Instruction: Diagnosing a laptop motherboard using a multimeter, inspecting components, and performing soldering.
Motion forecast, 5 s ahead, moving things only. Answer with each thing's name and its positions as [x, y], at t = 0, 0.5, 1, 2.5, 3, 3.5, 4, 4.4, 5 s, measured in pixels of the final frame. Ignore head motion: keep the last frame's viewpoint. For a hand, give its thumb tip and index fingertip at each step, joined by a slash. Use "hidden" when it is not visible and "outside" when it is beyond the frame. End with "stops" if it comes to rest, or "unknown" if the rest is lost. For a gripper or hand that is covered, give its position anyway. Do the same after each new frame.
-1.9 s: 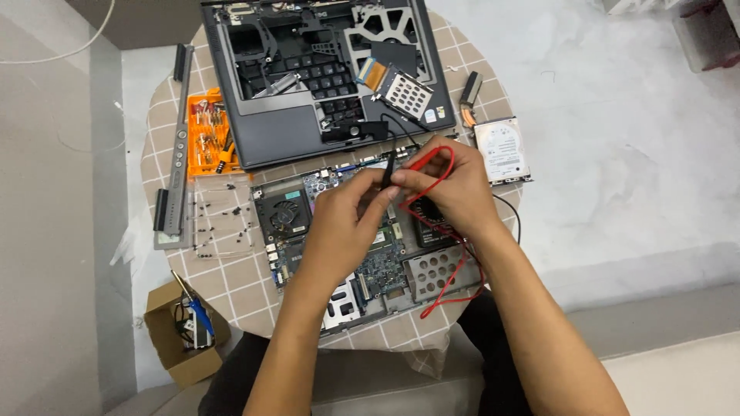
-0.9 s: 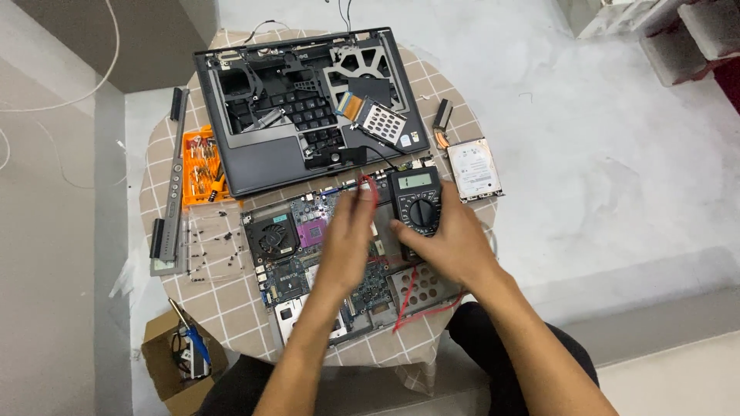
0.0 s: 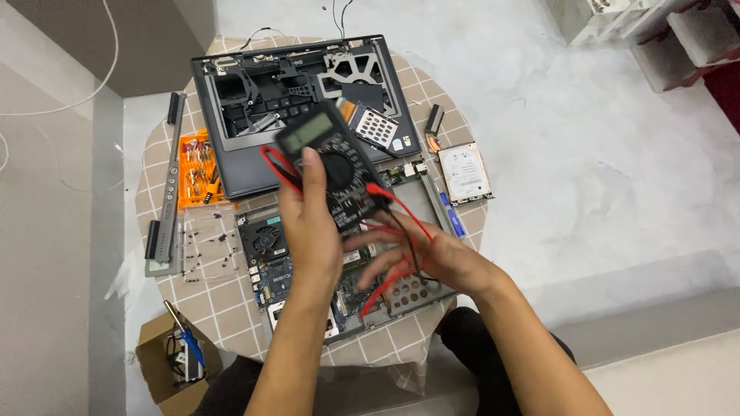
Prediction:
black digital multimeter with test leads: [333, 165] [279, 171] [368, 258] [363, 238] [415, 182] [403, 190] [411, 187] [415, 177] [432, 182]
left hand: [308, 161]/[325, 153] [269, 154]/[273, 161] [368, 258]/[359, 251] [355, 193]/[396, 223] [355, 196]/[361, 199] [364, 202]/[359, 178] [406, 211]/[382, 183] [438, 224]/[385, 166] [425, 216]/[411, 174]
right hand: [449, 241]/[365, 210] [407, 261]/[377, 240] [414, 223]/[416, 219] [394, 202]/[387, 187] [458, 155]/[436, 152] [421, 166]/[424, 156] [427, 163]/[430, 151] [435, 153]/[444, 132] [467, 149]/[453, 121]

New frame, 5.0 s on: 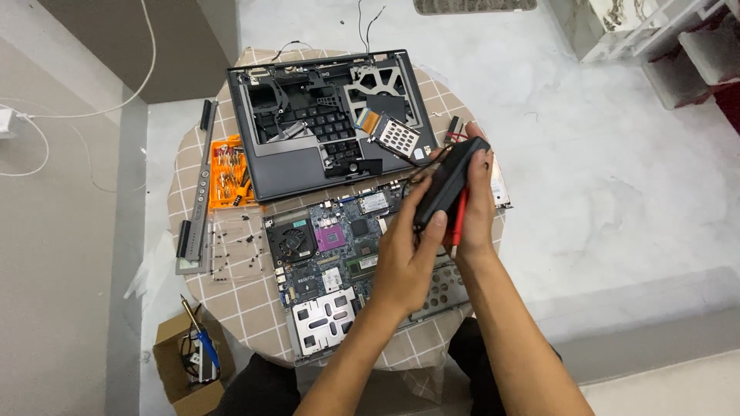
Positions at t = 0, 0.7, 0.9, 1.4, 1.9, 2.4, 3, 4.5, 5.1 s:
black digital multimeter with test leads: [450, 185] [495, 82] [467, 77] [446, 98] stops
laptop hard drive with white label: [499, 185] [499, 185] [499, 185] [499, 185] [499, 185] [499, 185] [494, 184] [236, 155] [231, 153]
left hand: [444, 216]/[430, 177] [399, 205]/[412, 196] [396, 200]/[408, 197] [393, 196]/[406, 194] [393, 197]/[405, 195] [390, 196]/[403, 196] [374, 196]/[386, 197] [222, 175]/[211, 164] [236, 173]/[229, 160]
right hand: [486, 154]/[471, 127] [500, 55]/[506, 47] [471, 50]/[477, 48] [441, 78]/[441, 74] [458, 65]/[455, 64] [491, 80]/[500, 71] [493, 189]/[509, 171] [408, 174]/[403, 158] [407, 175]/[400, 165]

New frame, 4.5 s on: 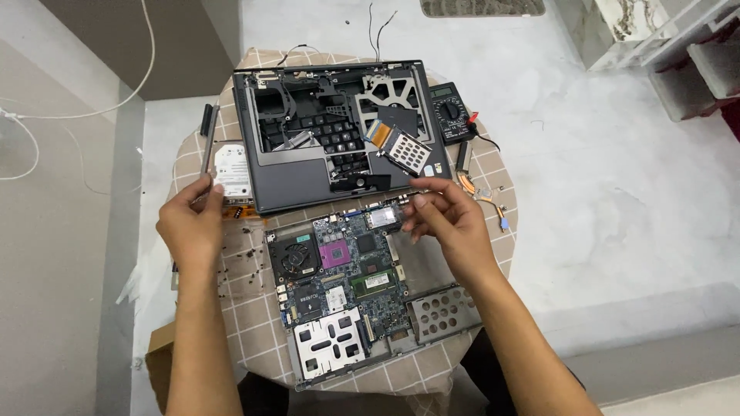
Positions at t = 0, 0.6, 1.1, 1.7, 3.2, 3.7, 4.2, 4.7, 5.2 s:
blue-handled soldering iron: [183, 320] [183, 320] [183, 320] [183, 320] [183, 320] [197, 348] [193, 355] [92, 381] outside
left hand: [217, 193]/[206, 181] [233, 191]/[225, 176] [176, 222]/[164, 200] [229, 258]/[219, 231] outside [202, 369]/[186, 369] [203, 355]/[193, 358] [111, 377]/[111, 377] outside
right hand: [421, 199]/[414, 180] [419, 200]/[411, 188] [451, 190]/[443, 181] [475, 212]/[467, 199] [416, 307]/[419, 277] [411, 292]/[410, 266] [414, 292]/[416, 269] [417, 299]/[420, 271] [383, 395]/[345, 379]

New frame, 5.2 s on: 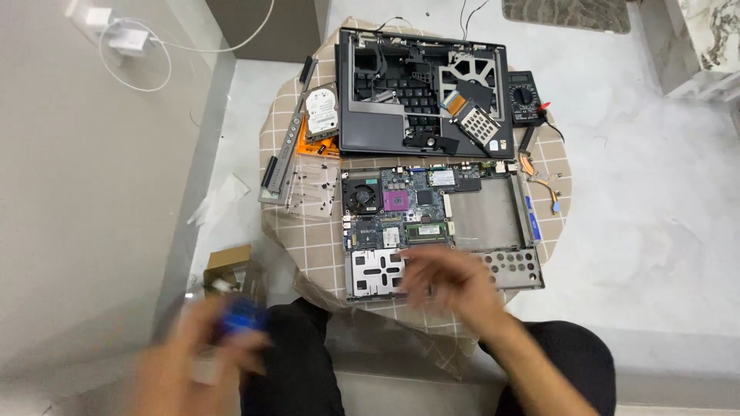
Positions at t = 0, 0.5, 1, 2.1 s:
blue-handled soldering iron: [236, 317] [425, 313] [422, 307] [477, 301]
left hand: [257, 337]/[239, 297] [306, 339]/[324, 336] [411, 363]/[415, 339] [229, 282]/[244, 273]
right hand: [426, 285]/[405, 253] [435, 289]/[418, 309] [421, 275]/[400, 306] [474, 269]/[476, 312]

